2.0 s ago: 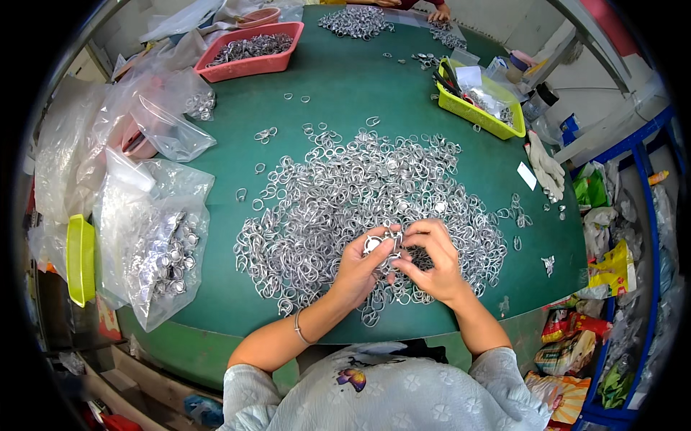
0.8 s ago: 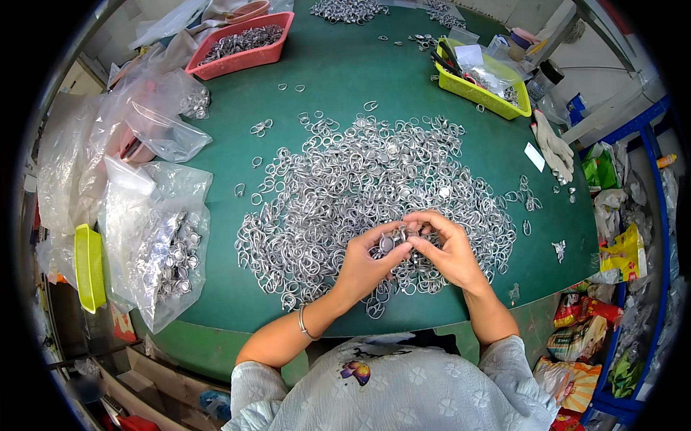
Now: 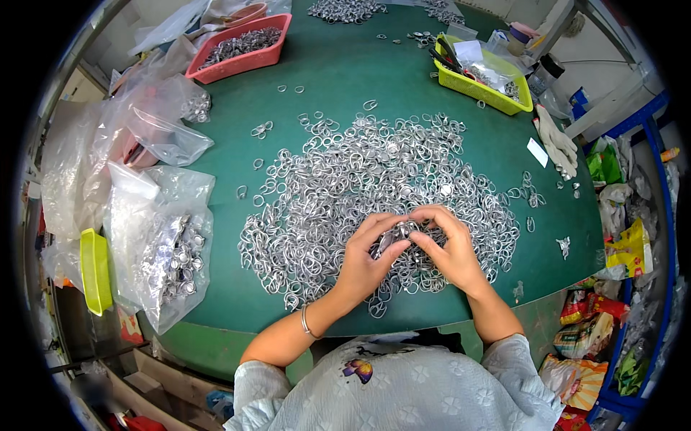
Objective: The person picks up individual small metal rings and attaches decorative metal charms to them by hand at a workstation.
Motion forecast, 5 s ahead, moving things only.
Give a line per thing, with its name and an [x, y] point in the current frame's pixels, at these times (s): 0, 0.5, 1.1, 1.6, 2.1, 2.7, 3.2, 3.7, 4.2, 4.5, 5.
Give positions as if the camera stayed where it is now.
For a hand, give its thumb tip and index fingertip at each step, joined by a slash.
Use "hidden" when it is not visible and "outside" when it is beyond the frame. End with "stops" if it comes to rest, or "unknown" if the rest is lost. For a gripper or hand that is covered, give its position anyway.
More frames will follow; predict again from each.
bunch of silver ring charms: [393, 237] [386, 235] [384, 236] [386, 232] [389, 244] [393, 245] [390, 243] [391, 245] [384, 249] [386, 252] [387, 241]
left hand: [403, 241]/[401, 216] [396, 236]/[401, 217] [392, 233]/[400, 218] [396, 238]/[400, 216] [402, 250]/[405, 224] [403, 250]/[405, 224] [402, 251]/[404, 224] [400, 249]/[403, 223] [395, 248]/[400, 227] [395, 251]/[403, 231] [395, 238]/[398, 221]
right hand: [412, 238]/[413, 218] [412, 241]/[415, 224] [411, 244]/[416, 236] [407, 244]/[411, 223] [408, 240]/[414, 229] [410, 243]/[415, 232] [416, 236]/[418, 229] [414, 232]/[416, 228] [405, 245]/[408, 228] [405, 249]/[408, 230] [414, 240]/[411, 225]

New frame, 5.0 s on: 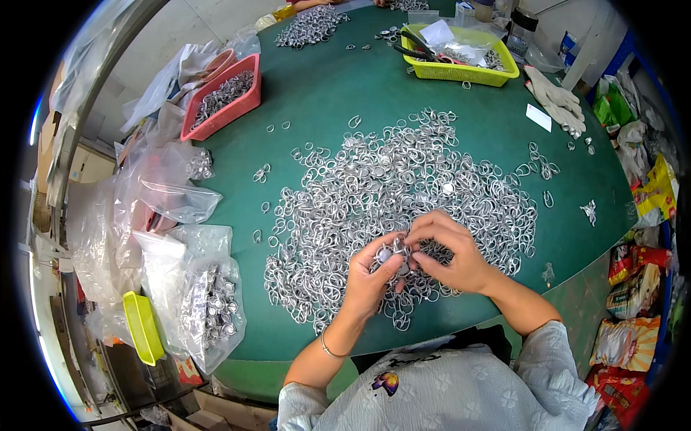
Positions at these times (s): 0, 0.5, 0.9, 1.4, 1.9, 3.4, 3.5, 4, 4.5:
bunch of silver ring charms: [393, 258] [400, 268] [386, 263] [387, 271] [391, 252] [417, 298] stops
round silver charm: [448, 189] [448, 189] [448, 189] [448, 189] [448, 189] [458, 205] [446, 209] hidden hidden
left hand: [400, 254]/[403, 233] [406, 269]/[409, 248] [399, 270]/[398, 243] [407, 274]/[395, 244] [407, 254]/[400, 228] [412, 284]/[419, 267] [411, 283]/[419, 265] [406, 279]/[419, 258] [418, 288]/[421, 262]
right hand: [418, 252]/[411, 238] [417, 257]/[413, 245] [409, 272]/[409, 251] [407, 279]/[405, 257] [411, 251]/[409, 236] [461, 202]/[466, 197] [451, 216]/[456, 212] [410, 200]/[416, 194] [468, 164]/[469, 156]

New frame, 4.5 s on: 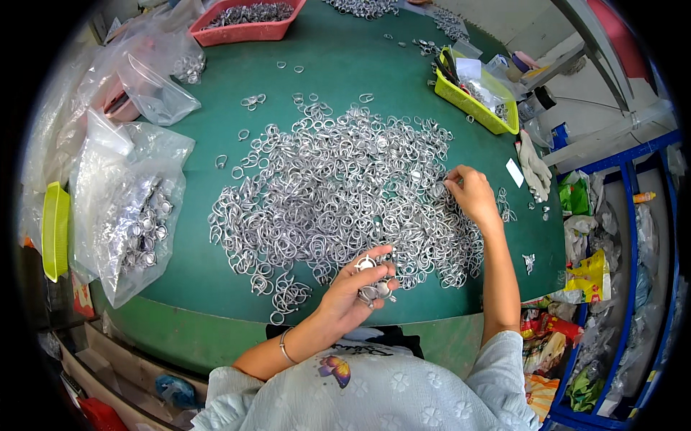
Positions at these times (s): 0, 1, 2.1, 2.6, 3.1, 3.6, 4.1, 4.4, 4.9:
bunch of silver ring charms: [374, 281] [370, 278] [363, 270] [366, 263] [369, 257] [372, 263] [368, 265] stops
round silver charm: [381, 141] [381, 141] [383, 164] hidden hidden hidden hidden hidden hidden
left hand: [385, 269]/[389, 246] [358, 255]/[380, 253] [353, 248]/[375, 248] [355, 240]/[378, 238] [354, 230]/[380, 226] [373, 243]/[384, 238] [361, 238]/[377, 235] [363, 243]/[380, 240] [369, 250]/[384, 248]
right hand: [450, 180]/[453, 174] [414, 209]/[404, 190] [383, 164]/[393, 158] [383, 189]/[379, 182] [387, 209]/[384, 202] [396, 164]/[398, 165] [401, 184]/[404, 186] [378, 182]/[374, 167] [389, 195]/[381, 183]

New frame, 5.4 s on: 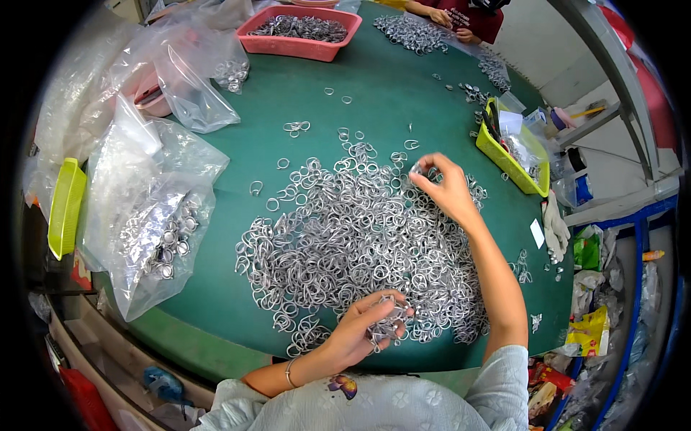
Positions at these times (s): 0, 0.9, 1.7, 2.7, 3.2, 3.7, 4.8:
bunch of silver ring charms: [389, 321] [385, 310] [384, 317] [153, 231] hidden hidden hidden
left hand: [387, 301]/[401, 298] [374, 289]/[394, 285] [376, 291]/[395, 290] [137, 234]/[146, 213] [115, 230]/[102, 220] [283, 259]/[280, 226] [288, 219]/[287, 207]
right hand: [413, 180]/[418, 168] [430, 210]/[435, 205] [414, 305]/[416, 300] [382, 352]/[379, 336] [393, 328]/[390, 314] [371, 244]/[371, 225] [372, 247]/[378, 230]

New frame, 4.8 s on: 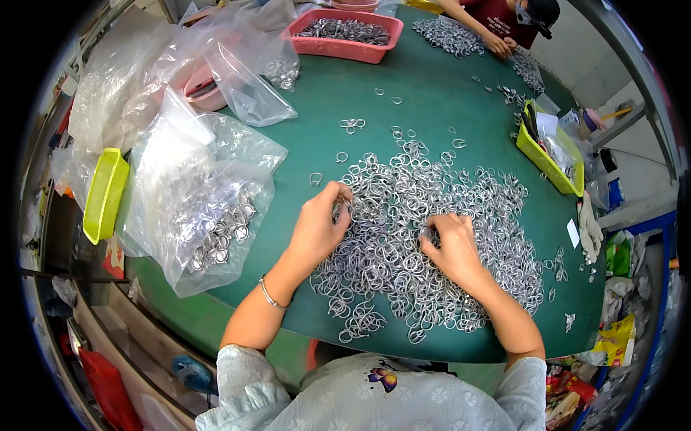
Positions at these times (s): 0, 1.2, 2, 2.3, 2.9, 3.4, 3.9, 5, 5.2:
small bunch of silver ring charms: [425, 233] [422, 204] [414, 179] [424, 186] [430, 192] [436, 198] [427, 198] hidden hidden
left hand: [347, 209]/[347, 197] [348, 209]/[354, 191] [360, 215]/[371, 204] [353, 218]/[364, 215] [366, 227]/[371, 220] [353, 195]/[355, 190] [358, 194]/[374, 192] [402, 267]/[387, 283] [402, 276]/[373, 286]
right hand: [424, 239]/[429, 224] [424, 198]/[410, 192] [408, 186]/[403, 177] [414, 188]/[417, 182] [400, 203]/[402, 202] [434, 182]/[435, 187] [410, 212]/[410, 190] [376, 202]/[369, 177] [388, 212]/[388, 208]

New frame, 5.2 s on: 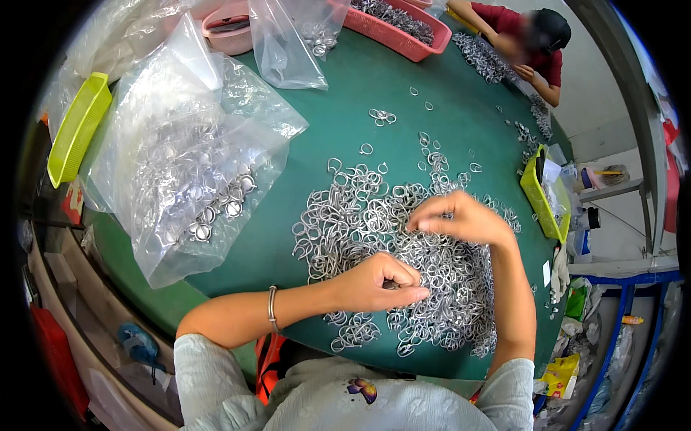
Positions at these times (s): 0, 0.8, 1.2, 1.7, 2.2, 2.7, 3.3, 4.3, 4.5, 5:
small bunch of silver ring charms: hidden [396, 301] [388, 303] [392, 283] [396, 259] [458, 307] [464, 310] [454, 318] [453, 320] [457, 314]
left hand: [423, 296]/[388, 300] [419, 310]/[392, 308] [411, 308]/[394, 307] [395, 296]/[381, 300] [420, 228]/[429, 224] [470, 294]/[472, 289] [472, 300]/[477, 293] [472, 301]/[476, 286] [463, 304]/[470, 293] [471, 297]/[476, 284]
right hand: [414, 224]/[409, 218] [383, 147]/[378, 138] [380, 147]/[379, 140] [490, 198]/[493, 191] [506, 236]/[514, 226] [498, 260]/[497, 251] [494, 280]/[489, 279] [498, 282]/[497, 276] [490, 267]/[491, 260] [492, 303]/[487, 291]

